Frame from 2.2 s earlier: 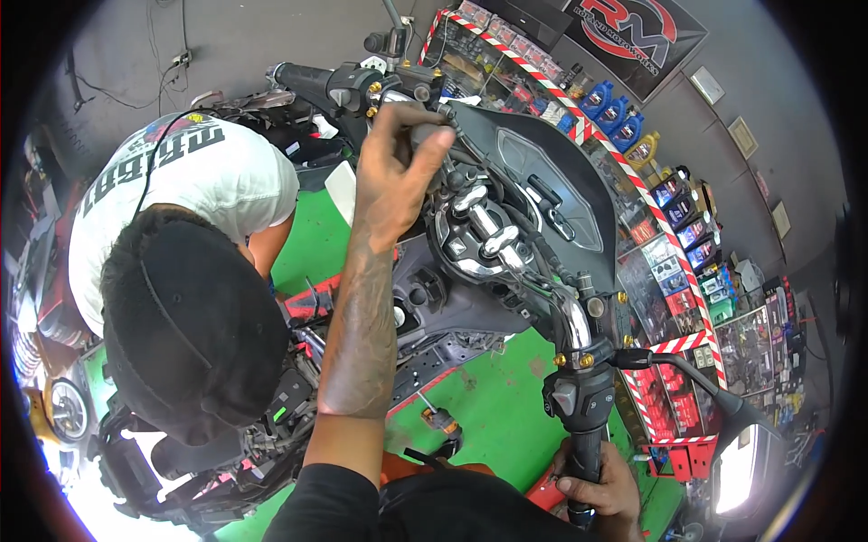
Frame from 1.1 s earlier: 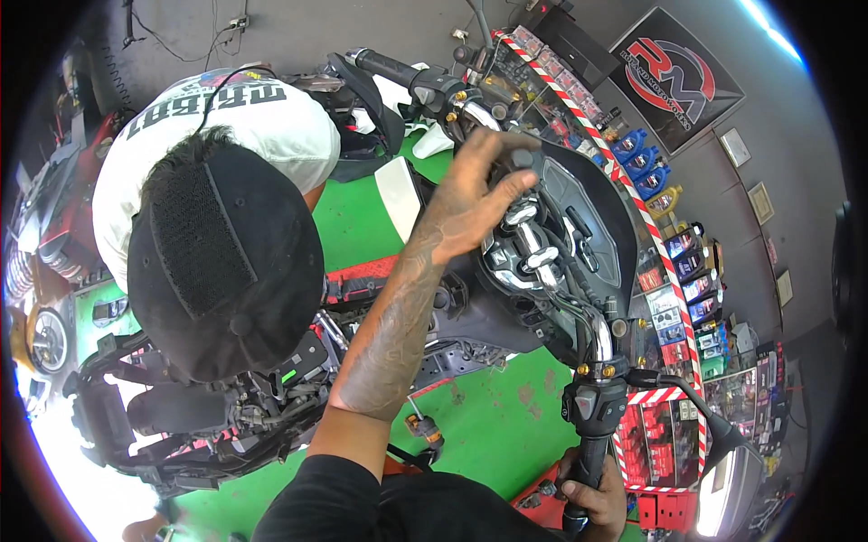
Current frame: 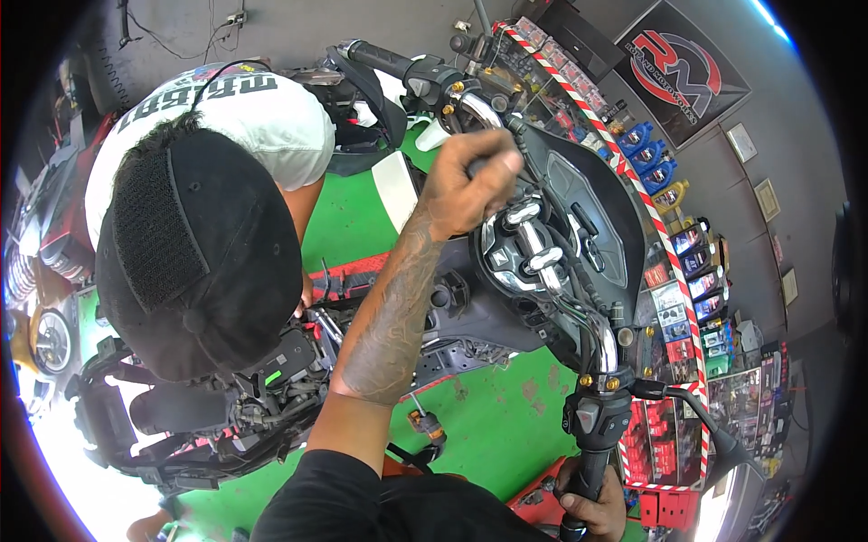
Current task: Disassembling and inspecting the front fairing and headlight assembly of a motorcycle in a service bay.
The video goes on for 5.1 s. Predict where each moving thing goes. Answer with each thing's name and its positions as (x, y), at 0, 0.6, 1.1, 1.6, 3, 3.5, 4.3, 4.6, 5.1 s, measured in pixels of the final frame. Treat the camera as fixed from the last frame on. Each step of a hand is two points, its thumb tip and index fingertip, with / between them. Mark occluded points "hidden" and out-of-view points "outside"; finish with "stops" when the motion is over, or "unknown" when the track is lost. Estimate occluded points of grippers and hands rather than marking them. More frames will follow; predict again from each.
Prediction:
black-handled screwdriver: (479, 167) (473, 163) (479, 139) (478, 139) (491, 169) (485, 150) (497, 151) (472, 143) (449, 128)
left hand: (504, 151)/(496, 175) (510, 148)/(498, 143) (497, 140)/(482, 122) (510, 159)/(494, 111) (507, 180)/(519, 127) (505, 157)/(500, 108) (529, 181)/(525, 120) (486, 149)/(483, 96) (482, 145)/(456, 107)

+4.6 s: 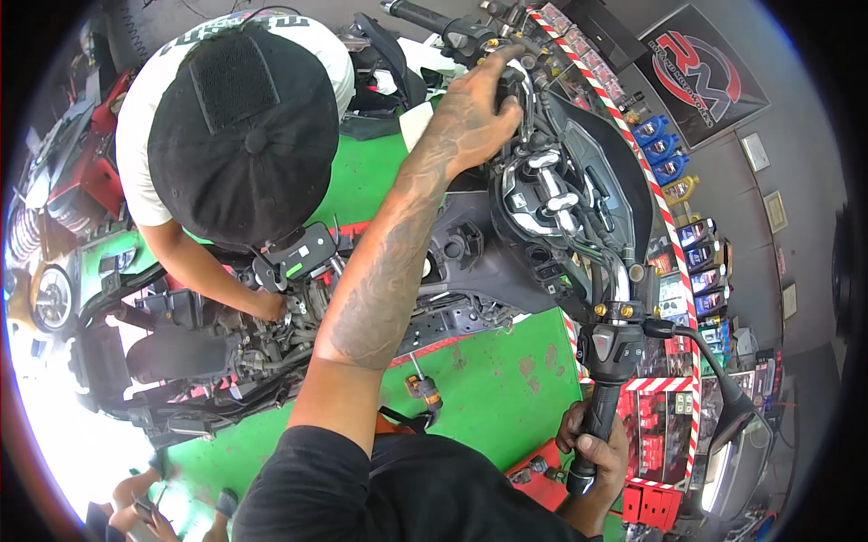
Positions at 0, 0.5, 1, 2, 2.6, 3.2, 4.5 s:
black-handled screwdriver: (505, 92) (485, 76) (486, 165) (492, 387) (434, 390) (430, 412) (424, 334)
left hand: (517, 98)/(517, 53) (514, 94)/(493, 60) (491, 173)/(501, 159) (496, 388)/(492, 372) (442, 400)/(445, 382) (435, 399)/(429, 404) (422, 331)/(410, 336)
right hand: (585, 442)/(578, 422) (583, 439)/(574, 425) (578, 441)/(569, 425) (497, 367)/(482, 370) (479, 430)/(474, 424) (530, 432)/(527, 432) (526, 475)/(528, 480)

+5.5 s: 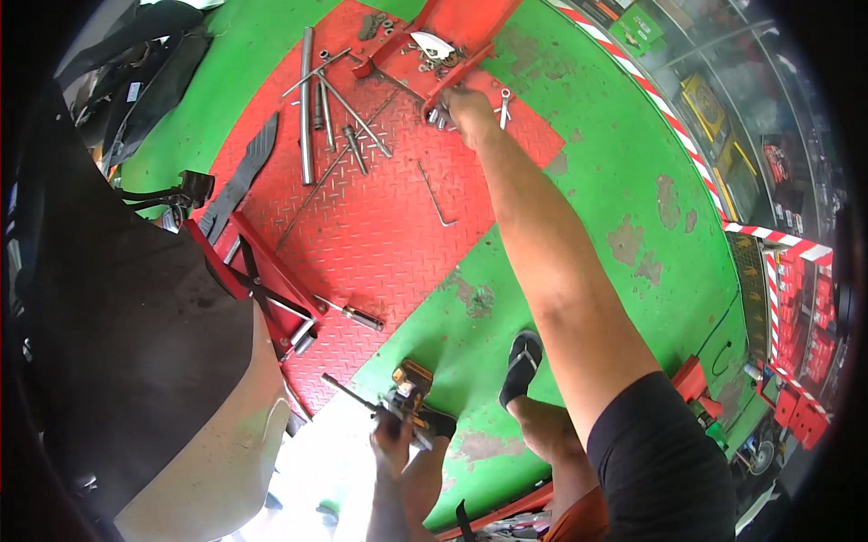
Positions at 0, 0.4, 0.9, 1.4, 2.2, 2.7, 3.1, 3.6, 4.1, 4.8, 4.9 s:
L-shaped metal socket wrench: (411, 421) (461, 504) outside outside hidden hidden hidden hidden hidden hidden hidden
left hand: (415, 418)/(411, 424) (466, 509)/(464, 506) outside unknown
right hand: (457, 91)/(451, 97) (579, 304)/(574, 307) (666, 371)/(659, 369) unknown

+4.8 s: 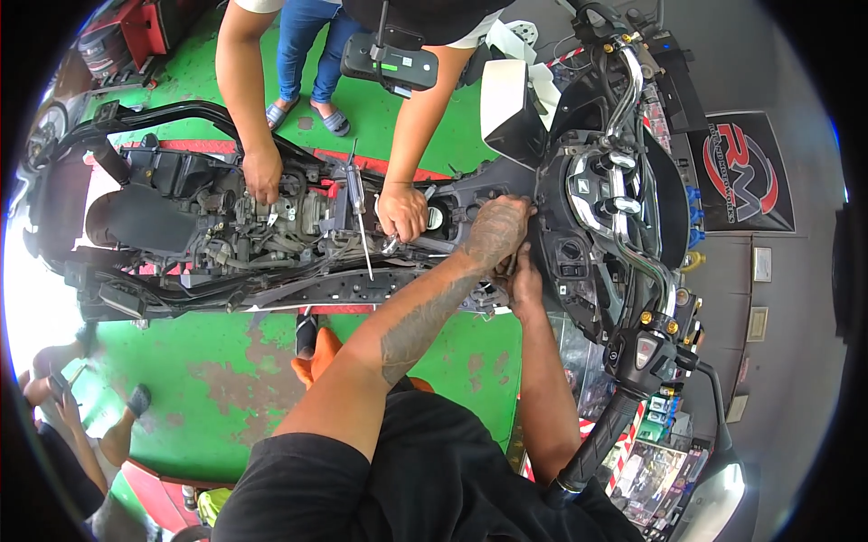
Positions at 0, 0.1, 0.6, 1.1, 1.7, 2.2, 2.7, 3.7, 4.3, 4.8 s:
L-shaped metal socket wrench: (518, 244) (516, 246) (511, 237) (513, 238) (518, 226) (510, 231) (510, 233) (497, 216) (486, 195) (494, 194)
left hand: (530, 212)/(523, 210) (531, 210)/(523, 210) (530, 211)/(518, 213) (521, 202)/(512, 203) (526, 197)/(514, 202) (523, 204)/(509, 205) (521, 199)/(505, 203) (502, 196)/(498, 205) (469, 202)/(472, 192) (483, 199)/(477, 195)
right hand: (524, 242)/(501, 250) (522, 242)/(500, 255) (514, 243)/(499, 247) (514, 243)/(493, 259) (525, 226)/(517, 241) (515, 228)/(505, 242) (520, 222)/(521, 232) (514, 228)/(509, 228) (516, 199)/(509, 190) (519, 197)/(511, 186)

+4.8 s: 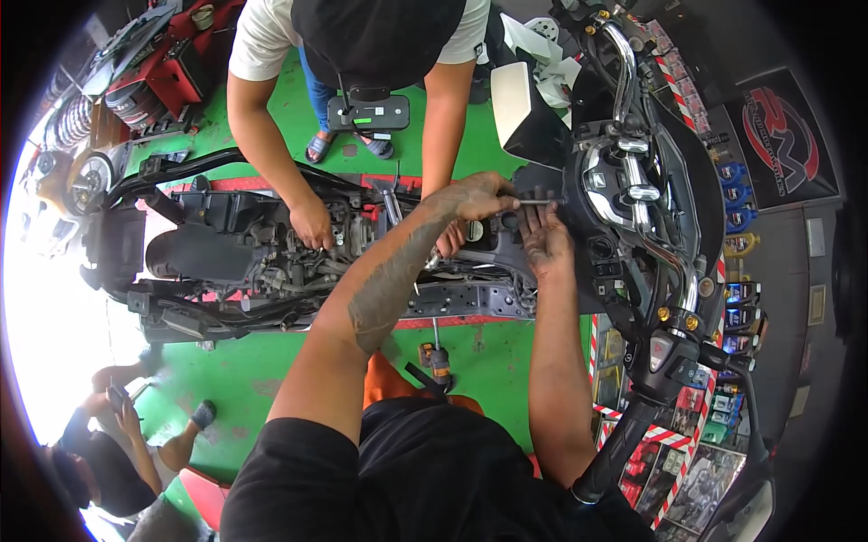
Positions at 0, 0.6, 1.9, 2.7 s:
L-shaped metal socket wrench: (529, 202) (538, 205) (552, 210) (551, 207)
left hand: (517, 208)/(512, 204) (514, 214)/(513, 203) (535, 213)/(531, 212) (534, 215)/(530, 214)
right hand: (555, 201)/(547, 191) (552, 205)/(548, 194) (566, 222)/(558, 214) (531, 354)/(524, 352)

